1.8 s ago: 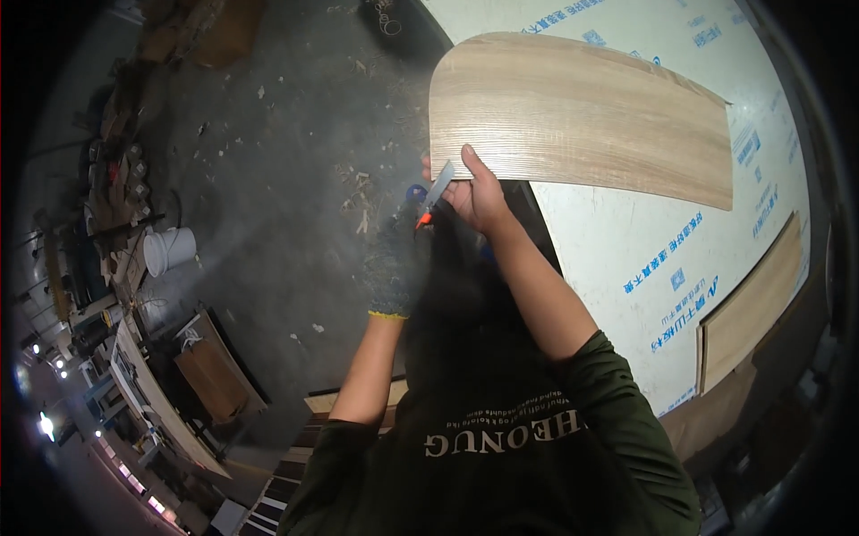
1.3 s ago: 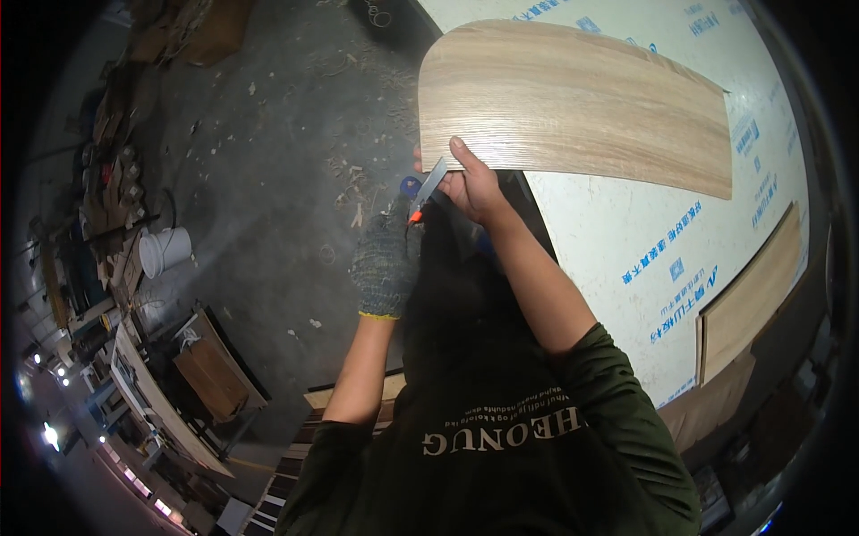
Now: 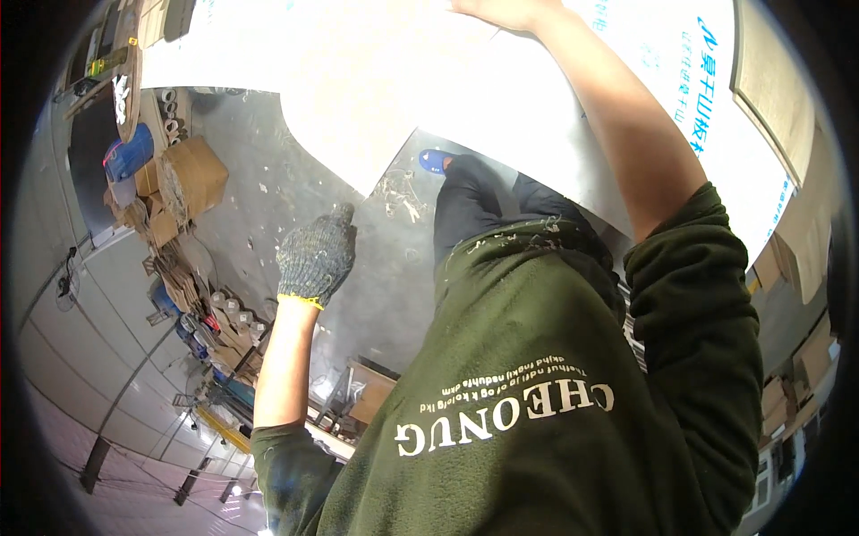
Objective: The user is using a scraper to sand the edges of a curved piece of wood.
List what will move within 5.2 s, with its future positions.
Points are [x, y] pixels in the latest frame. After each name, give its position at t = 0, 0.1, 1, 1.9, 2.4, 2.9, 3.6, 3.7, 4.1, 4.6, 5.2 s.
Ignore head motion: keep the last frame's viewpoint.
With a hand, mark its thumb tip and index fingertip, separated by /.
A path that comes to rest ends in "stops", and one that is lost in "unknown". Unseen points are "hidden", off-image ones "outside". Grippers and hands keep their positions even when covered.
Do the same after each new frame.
curved wooden panel: [389, 54] hidden hidden [397, 52] outside [260, 26] [251, 19] [250, 19] [255, 18] [255, 19] [261, 31]
orange and black utility knife: [356, 214] [356, 214] [362, 214] [360, 237] [373, 266] [286, 242] [276, 247] [273, 251] [272, 255] [262, 261] [230, 257]
left hand: [350, 230]/[344, 214] [349, 230]/[344, 216] [350, 233]/[346, 227] [374, 245]/[365, 228] [367, 268]/[385, 258] [302, 246]/[280, 250] [286, 252]/[283, 252] [286, 256]/[280, 256] [281, 261]/[273, 258] [276, 264]/[245, 255] [238, 260]/[220, 261]

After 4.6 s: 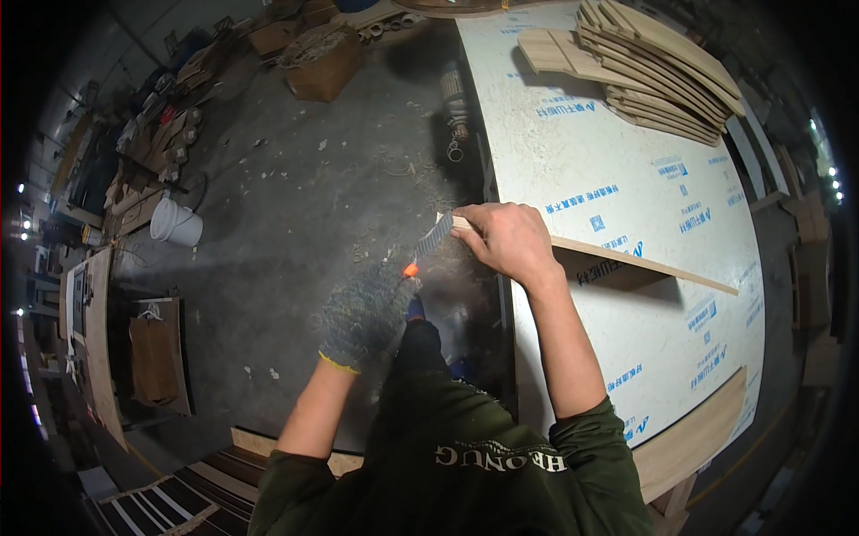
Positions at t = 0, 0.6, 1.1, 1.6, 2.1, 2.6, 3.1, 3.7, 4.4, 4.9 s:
curved wooden panel: [604, 252] [597, 257] [585, 285] [587, 290] [587, 290] [571, 266] [566, 264] [565, 263] [568, 262] [567, 270]
orange and black utility knife: [411, 271] [372, 211] [432, 305] [450, 333] [389, 293] [413, 324] [423, 314] [421, 306] [434, 254] [435, 258]
left hand: [412, 286]/[412, 251] [374, 224]/[361, 196] [416, 306]/[443, 305] [445, 341]/[458, 340] [376, 289]/[402, 301] [416, 333]/[411, 309] [422, 325]/[423, 296] [417, 313]/[419, 289] [429, 258]/[430, 243] [431, 261]/[438, 241]
right hand: [457, 231]/[464, 217] [463, 244]/[463, 229] [476, 327]/[474, 303] [480, 326]/[476, 325] [457, 367]/[462, 369] [468, 270]/[447, 271] [467, 268]/[448, 266] [463, 271]/[446, 269] [462, 274]/[446, 271] [469, 317]/[462, 313]

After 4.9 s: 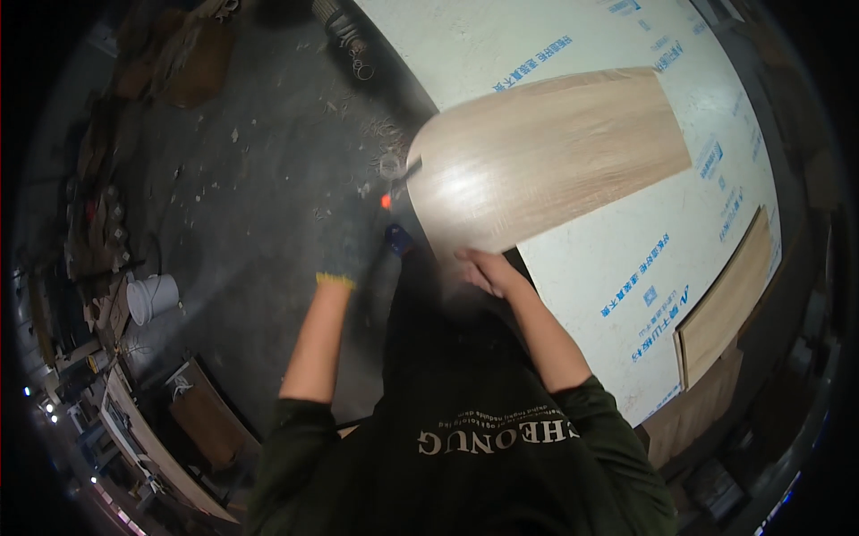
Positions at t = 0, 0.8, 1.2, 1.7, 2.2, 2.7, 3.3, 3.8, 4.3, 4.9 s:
curved wooden panel: [553, 157] [543, 185] [548, 183] [531, 185] [528, 180] [529, 178] [535, 163] [539, 164] [519, 178] [520, 179]
orange and black utility knife: [387, 201] [396, 259] [397, 209] [392, 271] [395, 271] [404, 238] [437, 166] [427, 208] [451, 256] [433, 195]
left hand: [384, 207]/[381, 180] [393, 270]/[388, 237] [395, 217]/[391, 196] [392, 279]/[387, 248] [393, 277]/[389, 248] [399, 244]/[403, 216] [431, 172]/[434, 152] [439, 217]/[427, 187] [455, 265]/[443, 247] [435, 205]/[421, 189]
right hand: [456, 245]/[448, 241] [473, 299]/[466, 286] [472, 300]/[467, 289] [514, 347]/[514, 349] [554, 176]/[601, 173] [545, 183]/[596, 176] [543, 185]/[594, 178] [544, 181]/[595, 172] [550, 188]/[586, 168] [551, 192]/[584, 170]

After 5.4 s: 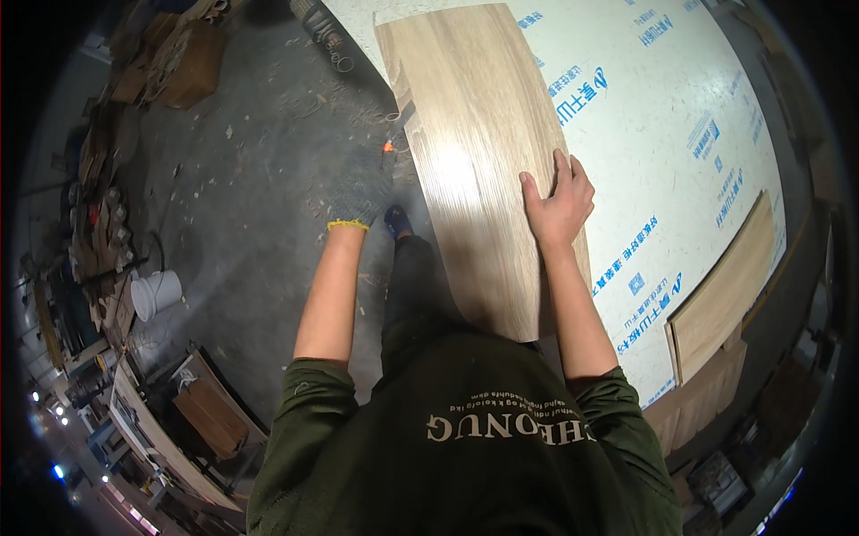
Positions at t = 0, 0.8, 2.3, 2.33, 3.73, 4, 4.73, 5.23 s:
curved wooden panel: [486, 161] [481, 151] [506, 212] [505, 215] [501, 216] [503, 213] [514, 229] [516, 229]
orange and black utility knife: [388, 147] [367, 83] [377, 201] [369, 203] [350, 240] [382, 247] [374, 217] [316, 208]
left hand: [391, 151]/[378, 136] [368, 86]/[361, 71] [375, 204]/[371, 180] [369, 206]/[366, 182] [359, 242]/[348, 224] [392, 248]/[375, 225] [382, 221]/[363, 204] [324, 209]/[313, 208]
right hand: [525, 178]/[560, 154] [525, 183]/[560, 156] [544, 163]/[557, 153] [550, 164]/[560, 158] [562, 167]/[563, 169] [544, 163]/[556, 146] [580, 220]/[594, 195] [581, 219]/[596, 195]

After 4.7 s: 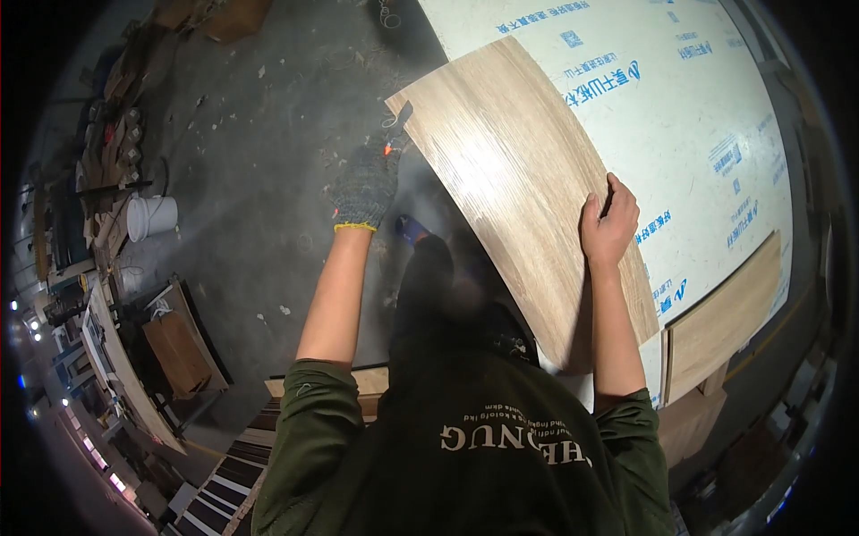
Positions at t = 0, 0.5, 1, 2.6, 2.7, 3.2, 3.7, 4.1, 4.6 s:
orange and black utility knife: [388, 149] [332, 131] [428, 196] hidden [344, 153] [394, 230] [442, 303] hidden hidden
left hand: [395, 153]/[380, 136] [340, 133]/[329, 133] [426, 209]/[422, 196] [394, 143]/[397, 119] [378, 116]/[381, 95] [442, 267]/[439, 251] [482, 272]/[469, 255] [397, 153]/[395, 119] [437, 226]/[438, 216]
right hand: [594, 198]/[612, 177] [595, 198]/[614, 178] [595, 196]/[614, 176] [600, 199]/[617, 179] [596, 196]/[613, 175] [594, 194]/[613, 176] [598, 197]/[617, 179] [628, 312]/[651, 295] [628, 314]/[652, 297]

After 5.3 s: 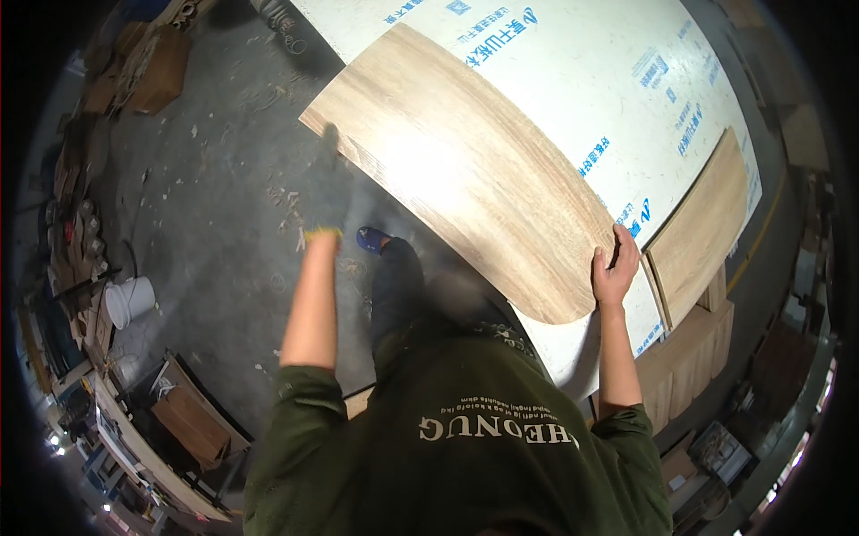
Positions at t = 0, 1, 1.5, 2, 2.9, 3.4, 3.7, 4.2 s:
curved wooden panel: [459, 172] [451, 133] [455, 125] [446, 124] [495, 129] [474, 112] [461, 114] [456, 90]
left hand: [348, 168]/[341, 135] [376, 150]/[383, 119] [391, 189]/[394, 159] [430, 278]/[432, 257] [405, 187]/[415, 159] [342, 211]/[357, 178] [360, 195]/[369, 166] [349, 214]/[350, 181]
right hand: [602, 252]/[618, 228] [521, 288]/[547, 222] [505, 276]/[535, 212] [508, 262]/[539, 201] [500, 245]/[510, 201] [471, 195]/[470, 157] [468, 177]/[461, 139] [445, 155]/[442, 122]

